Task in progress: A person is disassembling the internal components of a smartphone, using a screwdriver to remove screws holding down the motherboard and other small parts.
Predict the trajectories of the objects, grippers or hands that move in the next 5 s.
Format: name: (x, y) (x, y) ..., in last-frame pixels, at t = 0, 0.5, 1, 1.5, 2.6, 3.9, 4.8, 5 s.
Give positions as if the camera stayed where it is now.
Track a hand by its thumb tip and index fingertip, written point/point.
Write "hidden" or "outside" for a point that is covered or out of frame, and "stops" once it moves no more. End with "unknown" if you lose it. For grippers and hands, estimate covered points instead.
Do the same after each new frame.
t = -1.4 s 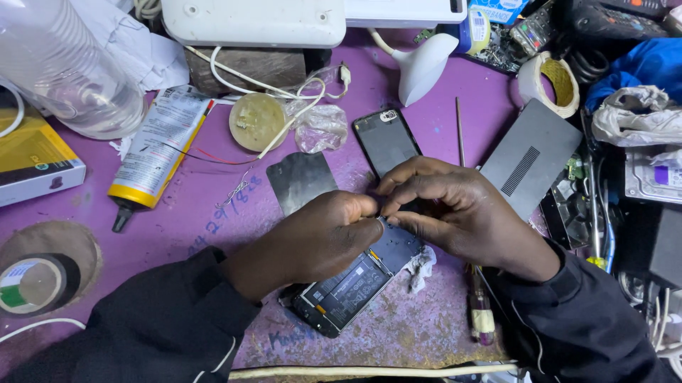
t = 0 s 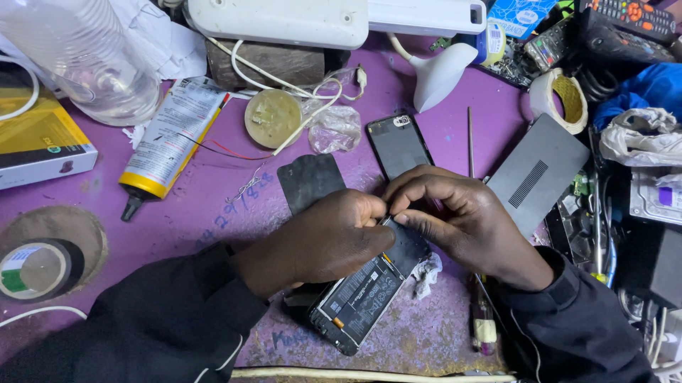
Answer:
opened smartphone with exposed battery: (368, 285) (367, 281) (366, 282) (363, 281) (347, 273) (345, 137) (349, 149) (351, 152)
red-handled screwdriver: (480, 283) (480, 279) (480, 271) (475, 270) (472, 279) (459, 238) stops
left hand: (388, 237)/(375, 241) (386, 238)/(365, 241) (389, 240)/(367, 245) (388, 239)/(360, 243) (367, 258)/(378, 221) (388, 186)/(379, 99) (395, 192)/(390, 115) (391, 194)/(403, 126)
right hand: (399, 216)/(393, 214) (401, 220)/(395, 218) (400, 228)/(394, 220) (399, 228)/(392, 220) (392, 224)/(382, 218) (422, 168)/(414, 168) (414, 182)/(413, 178) (414, 185)/(413, 179)

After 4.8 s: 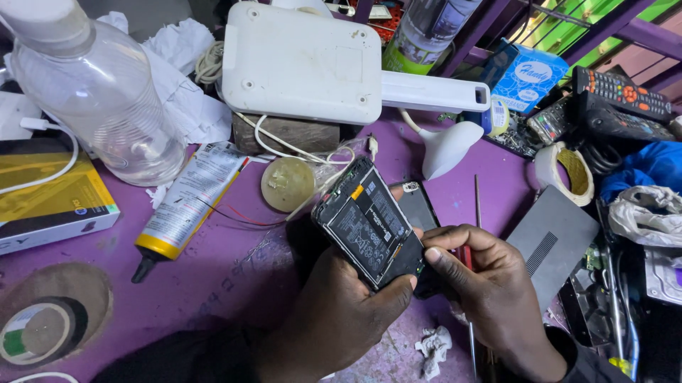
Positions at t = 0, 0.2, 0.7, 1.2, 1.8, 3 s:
opened smartphone with exposed battery: (370, 226) (371, 228) (371, 229) (365, 227) (358, 231) (361, 256)
red-handled screwdriver: (470, 314) (470, 316) (470, 319) (473, 319) (472, 315) (505, 309)
left hand: (413, 274)/(409, 203) (410, 276)/(421, 214) (404, 278)/(424, 230) (407, 276)/(404, 202) (400, 282)/(391, 200) (363, 278)/(343, 267)
right hand: (428, 256)/(428, 253) (428, 259)/(427, 253) (422, 263)/(424, 257) (420, 264)/(422, 262) (421, 263)/(423, 264) (498, 201)/(468, 211)

